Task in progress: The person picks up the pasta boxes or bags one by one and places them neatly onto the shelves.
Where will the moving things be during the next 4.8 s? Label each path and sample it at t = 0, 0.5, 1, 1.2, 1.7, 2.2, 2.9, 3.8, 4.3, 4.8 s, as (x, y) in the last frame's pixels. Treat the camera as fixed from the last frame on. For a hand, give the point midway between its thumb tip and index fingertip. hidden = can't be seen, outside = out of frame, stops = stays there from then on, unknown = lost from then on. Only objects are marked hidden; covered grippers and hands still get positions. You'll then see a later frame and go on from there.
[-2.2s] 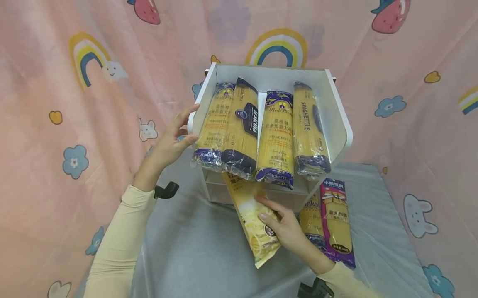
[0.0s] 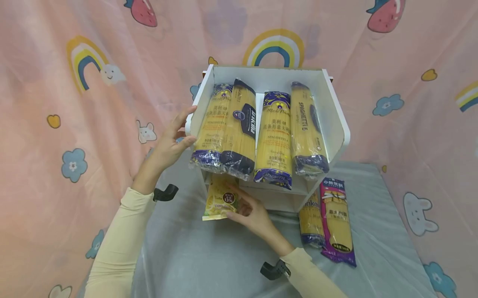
magenta-edged pasta bag: (337, 219) (337, 219) (334, 218) (335, 219) (336, 219) (339, 216) (390, 142) (359, 97) (341, 114) (334, 126)
right hand: (238, 198) (315, 207) (350, 215) (350, 218) (348, 222) (351, 220) (416, 150) (393, 91) (380, 105) (374, 122)

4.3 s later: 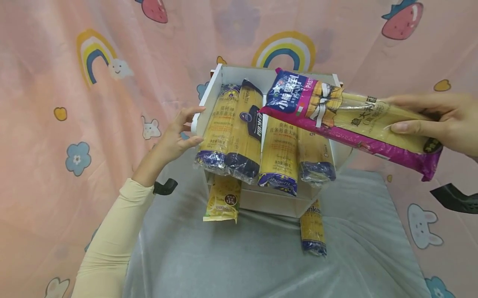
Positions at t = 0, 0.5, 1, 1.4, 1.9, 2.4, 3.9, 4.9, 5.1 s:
magenta-edged pasta bag: (353, 122) (343, 136) (331, 171) (321, 191) (311, 210) (309, 216) (286, 208) (280, 210) (279, 210)
right hand: (392, 114) (384, 131) (372, 165) (357, 185) (344, 204) (338, 208) (316, 204) (308, 221) (307, 224)

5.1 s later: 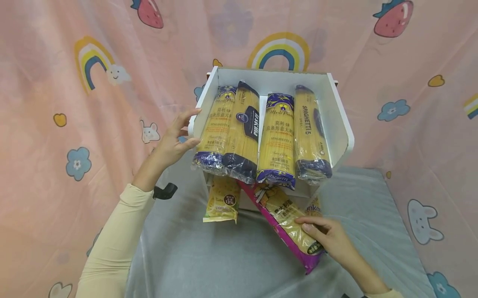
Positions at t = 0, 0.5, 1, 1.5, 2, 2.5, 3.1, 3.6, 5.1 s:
magenta-edged pasta bag: (277, 210) (274, 211) (268, 206) (263, 202) (257, 199) (255, 196) stops
blue and yellow Ankara spaghetti bag: (314, 208) (314, 208) (314, 208) (314, 208) (314, 208) (314, 208) (314, 208) (314, 208) (312, 217)
right hand: (305, 223) (295, 235) (285, 234) (270, 223) (261, 215) (258, 209) (271, 208) (322, 211) (320, 223)

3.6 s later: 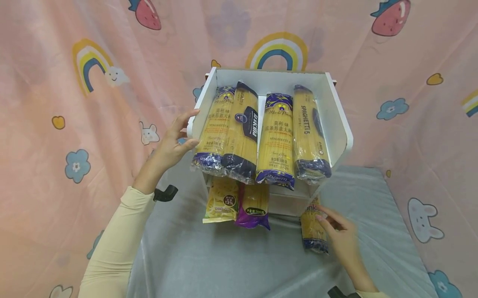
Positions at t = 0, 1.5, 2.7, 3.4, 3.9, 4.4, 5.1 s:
blue and yellow Ankara spaghetti bag: (311, 217) (311, 217) (325, 205) (377, 169) (394, 136) (381, 115) (343, 131)
right hand: (322, 211) (321, 223) (345, 211) (404, 187) (426, 153) (426, 129) (399, 137)

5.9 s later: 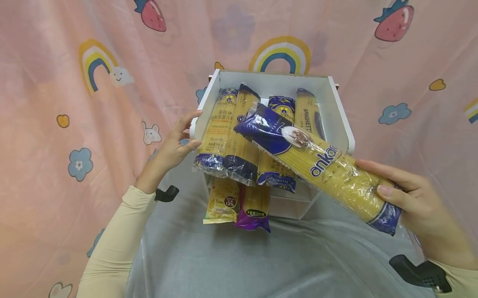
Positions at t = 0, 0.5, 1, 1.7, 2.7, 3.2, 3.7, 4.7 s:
blue and yellow Ankara spaghetti bag: (320, 166) (312, 195) (312, 207) (307, 192) (311, 198) (313, 209) (313, 218) (309, 202)
right hand: (373, 174) (364, 196) (362, 205) (353, 189) (361, 193) (362, 201) (359, 209) (348, 210)

